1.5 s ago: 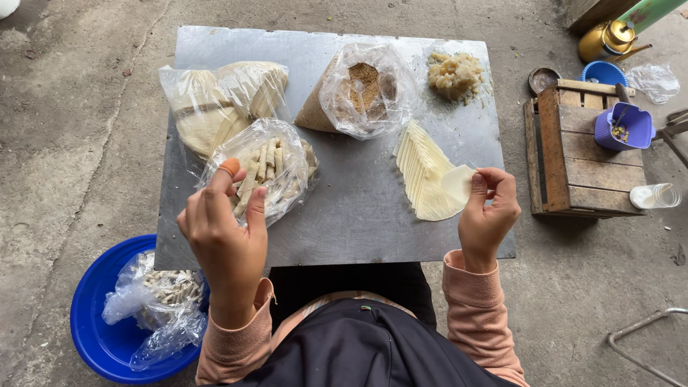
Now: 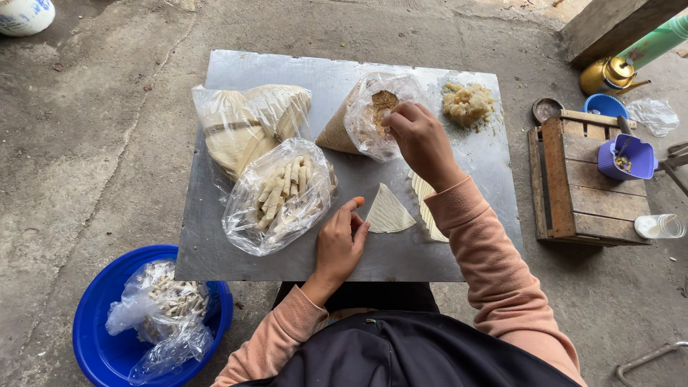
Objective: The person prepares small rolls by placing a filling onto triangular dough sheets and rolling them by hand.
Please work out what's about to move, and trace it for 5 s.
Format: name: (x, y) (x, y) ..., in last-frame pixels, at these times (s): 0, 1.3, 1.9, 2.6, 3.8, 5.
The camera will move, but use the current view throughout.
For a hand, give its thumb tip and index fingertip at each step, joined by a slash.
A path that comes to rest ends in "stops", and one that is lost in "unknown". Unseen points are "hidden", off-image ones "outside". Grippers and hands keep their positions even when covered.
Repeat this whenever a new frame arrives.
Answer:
clear plastic spoon: (387, 111) (399, 125) (408, 119) (410, 215) (429, 215) hidden
right hand: (387, 128)/(387, 124) (411, 118)/(407, 117) (427, 114)/(423, 111) (437, 214)/(430, 209) (455, 220)/(451, 215) (403, 239)/(410, 229)

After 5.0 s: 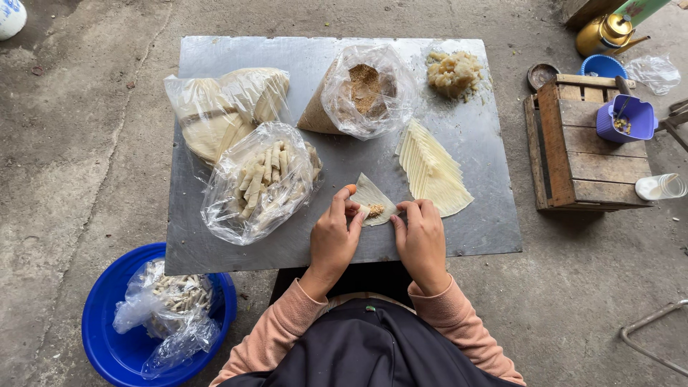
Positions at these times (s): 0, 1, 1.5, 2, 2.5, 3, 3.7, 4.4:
triangular dough sheet: (372, 203) (367, 201) (367, 199) (369, 196) (364, 190) stops
left hand: (363, 213)/(352, 187) (362, 224)/(359, 193) (362, 211)/(363, 192) (364, 210)/(367, 193) (359, 202)/(360, 182) (362, 199)/(359, 183) (365, 201)/(366, 184) (363, 194)/(362, 175)
right hand: (395, 217)/(401, 206) (371, 223)/(369, 210) (369, 222)/(367, 211) (374, 215)/(370, 211) (375, 200)/(371, 197) (369, 201)/(372, 199) (376, 202)/(372, 199) (375, 196)/(373, 193)

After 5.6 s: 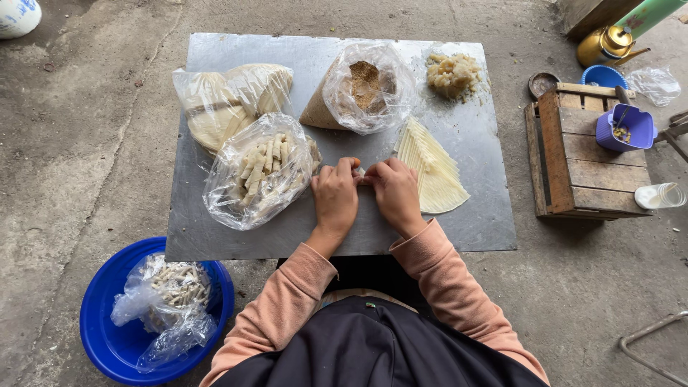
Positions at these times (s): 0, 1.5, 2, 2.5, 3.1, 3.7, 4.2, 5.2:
triangular dough sheet: (360, 174) (376, 169) hidden hidden hidden hidden hidden hidden
triangular dough sheet: hidden hidden (463, 187) (403, 175) (377, 199) stops
clear plastic spoon: hidden hidden hidden hidden hidden (378, 103) (394, 103) (393, 203)
left hand: (359, 176)/(357, 164) (372, 178)/(363, 151) (271, 165)/(243, 137) (365, 188)/(364, 177) (360, 203)/(345, 182) stops
right hand: (368, 178)/(369, 176) (430, 207)/(432, 202) (486, 181)/(486, 178) (408, 181)/(405, 173) (392, 118)/(405, 102) (387, 94)/(383, 92) (416, 92)/(407, 91) (415, 204)/(409, 197)

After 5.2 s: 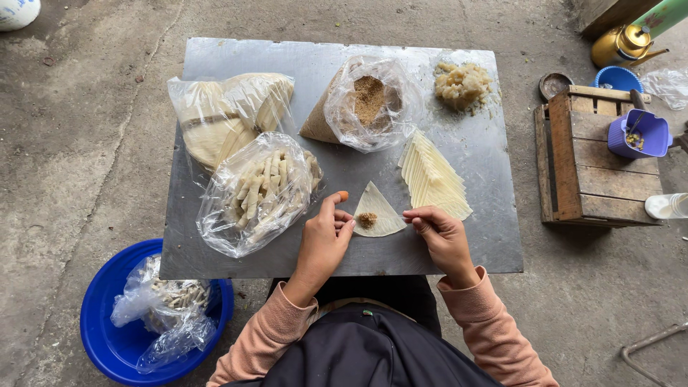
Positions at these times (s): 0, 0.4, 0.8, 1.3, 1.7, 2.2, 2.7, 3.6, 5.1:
triangular dough sheet: (376, 214) (376, 214) (376, 214) (373, 213) (373, 213) (374, 214) (369, 211) (365, 207) (365, 201)
clear plastic spoon: (391, 219) (400, 221) (419, 168) hidden hidden hidden hidden hidden hidden
left hand: (353, 221)/(345, 195) (351, 221)/(344, 195) (354, 217)/(345, 196) (357, 223)/(351, 196) (362, 222)/(352, 195) (364, 223)/(355, 196) (363, 223)/(356, 196) (358, 223)/(365, 210) (361, 215)/(359, 201)
right hand: (414, 221)/(408, 214) (430, 228)/(425, 221) (453, 176)/(445, 165) (396, 185)/(399, 173) (394, 226)/(400, 222) (394, 228)/(402, 221) (374, 229)/(378, 217) (366, 239)/(365, 225) (368, 215)/(371, 212)

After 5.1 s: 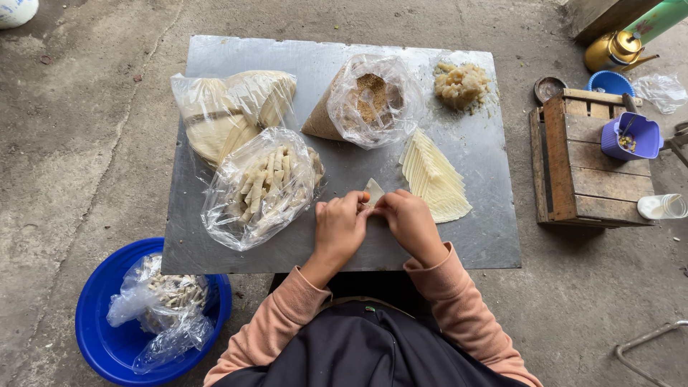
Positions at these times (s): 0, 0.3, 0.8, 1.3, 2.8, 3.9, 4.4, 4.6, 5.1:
triangular dough sheet: (372, 198) (372, 197) (373, 193) (373, 196) (372, 180) hidden hidden hidden hidden
triangular dough sheet: hidden hidden hidden hidden hidden hidden (437, 201) (426, 197) (378, 204)
left hand: (369, 210)/(367, 196) (370, 206)/(369, 191) (370, 202)/(368, 189) (370, 209)/(372, 192) (366, 168)/(355, 150) (287, 179)/(258, 152) (221, 155)/(202, 138) (241, 149)/(212, 132) (365, 216)/(350, 188)
right hand: (376, 211)/(379, 208) (378, 204)/(381, 201) (382, 201)/(382, 199) (381, 205)/(381, 203) (378, 155)/(387, 147) (420, 227)/(437, 204) (439, 206)/(443, 204) (406, 201)/(411, 196) (402, 164)/(412, 151)

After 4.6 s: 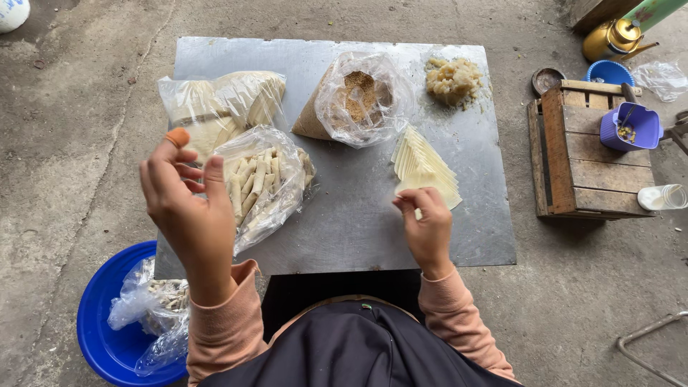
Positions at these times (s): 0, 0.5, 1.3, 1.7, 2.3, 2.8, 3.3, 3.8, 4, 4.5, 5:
triangular dough sheet: (419, 193) (371, 202) stops
clear plastic spoon: hidden hidden (362, 88) (369, 104) (401, 132) (391, 206) (394, 211) (419, 185) (407, 120) hidden hidden
left hand: (223, 152)/(192, 136) (356, 215)/(340, 187) (356, 207)/(347, 188) (354, 207)/(345, 188) (352, 214)/(343, 196) (352, 217)/(344, 197) (352, 215)/(344, 196) (354, 217)/(346, 197) (353, 216)/(347, 198) (356, 213)/(354, 194) (360, 214)/(357, 193)
right hand: (396, 199)/(401, 194) (391, 162)/(401, 148) (368, 93)/(367, 83) (379, 99)/(376, 94) (435, 135)/(427, 130) (416, 207)/(409, 202) (419, 212)/(411, 210) (451, 193)/(446, 187) (442, 131)/(438, 123) (397, 187)/(400, 178) (394, 216)/(400, 213)

